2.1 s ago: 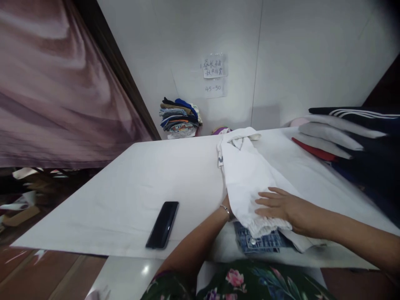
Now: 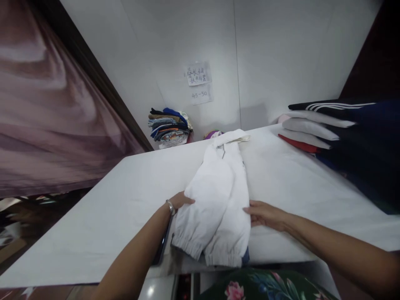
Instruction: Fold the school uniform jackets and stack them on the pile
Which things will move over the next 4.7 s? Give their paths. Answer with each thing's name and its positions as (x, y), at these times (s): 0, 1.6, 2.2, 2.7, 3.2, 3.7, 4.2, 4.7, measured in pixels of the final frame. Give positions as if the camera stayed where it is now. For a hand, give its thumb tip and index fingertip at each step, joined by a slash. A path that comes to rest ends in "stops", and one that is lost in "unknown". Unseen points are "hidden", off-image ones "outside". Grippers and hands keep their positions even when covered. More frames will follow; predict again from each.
white hooded jacket with denim hem: (220, 192) hidden (238, 191) (238, 190) (238, 192) (240, 193) (240, 191) (237, 190)
right hand: (244, 205)/(237, 203) (275, 224)/(269, 227) (259, 165)/(260, 158) (259, 167)/(260, 169) (257, 166)/(258, 167) (264, 168)/(264, 171) (280, 162)/(278, 158) (295, 173)/(295, 167)

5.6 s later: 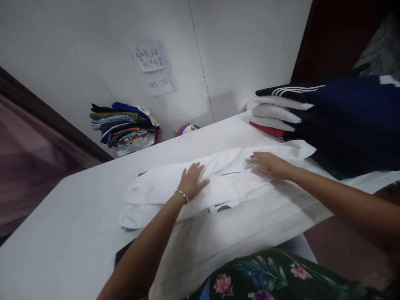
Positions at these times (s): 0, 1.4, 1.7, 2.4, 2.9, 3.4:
left hand: (205, 179)/(202, 166) (220, 199)/(214, 188) (219, 199)/(213, 189) stops
right hand: (259, 167)/(252, 160) (301, 161)/(316, 149) unknown

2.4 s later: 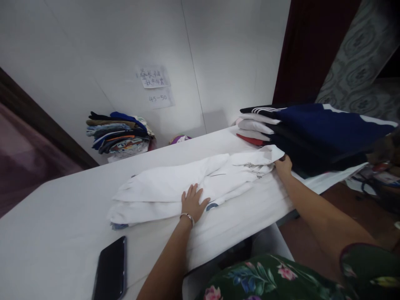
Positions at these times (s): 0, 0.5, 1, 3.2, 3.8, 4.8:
white hooded jacket with denim hem: (198, 182) (199, 182) (200, 181) (196, 182) (192, 184) (190, 185)
left hand: (207, 198)/(203, 190) (207, 199)/(203, 191) (205, 199)/(201, 191) (203, 162)/(212, 163) (208, 164)/(214, 161) unknown
right hand: (274, 158)/(279, 153) (275, 156)/(275, 152) (272, 158)/(273, 154) (211, 183)/(203, 167) (254, 174)/(250, 167) (235, 163)/(233, 152)

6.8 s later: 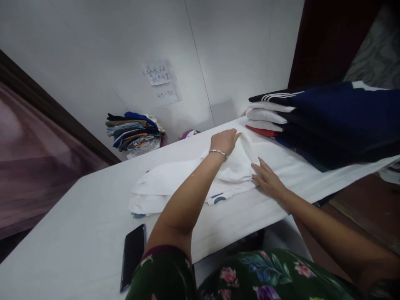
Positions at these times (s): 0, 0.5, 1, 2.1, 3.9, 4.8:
white hooded jacket with denim hem: (200, 178) (199, 180) (198, 179) (201, 181) (249, 179) (249, 178)
left hand: (241, 134)/(234, 138) (208, 164)/(206, 168) (223, 170)/(218, 161) unknown
right hand: (254, 177)/(251, 165) (253, 181)/(247, 173) (228, 172)/(226, 162) (235, 159)/(235, 155) (259, 171)/(256, 161) (261, 172)/(256, 163)

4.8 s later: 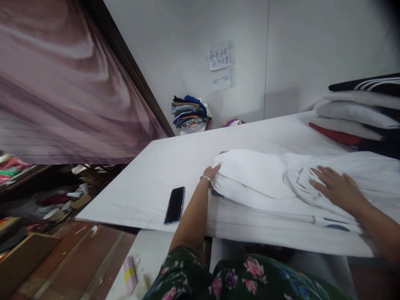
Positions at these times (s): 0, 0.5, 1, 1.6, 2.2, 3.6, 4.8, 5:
white hooded jacket with denim hem: (294, 185) (294, 185) (292, 185) (294, 186) (291, 185) (290, 185) (269, 182) (270, 183)
right hand: (314, 183)/(310, 171) (313, 182)/(312, 170) (309, 182)/(308, 171) (292, 195)/(286, 175) (268, 215)/(261, 197) (246, 194)/(242, 188) (321, 168)/(328, 158) (320, 171)/(324, 164)

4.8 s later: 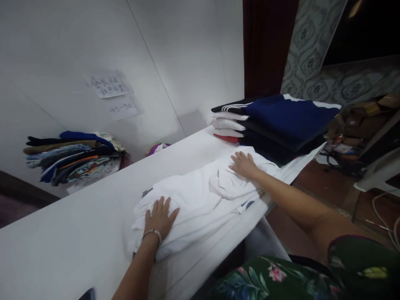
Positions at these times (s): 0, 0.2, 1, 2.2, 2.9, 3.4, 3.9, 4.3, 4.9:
white hooded jacket with denim hem: (206, 198) (208, 198) (214, 195) (219, 192) (219, 193) (218, 192) (206, 202) stops
right hand: (230, 168)/(231, 158) (232, 169)/(232, 162) (230, 158)/(233, 154) (214, 187)/(213, 179) (215, 188)/(213, 180) (215, 188)/(213, 180) (202, 201)/(198, 191) (201, 202)/(197, 192) (202, 195)/(197, 186)

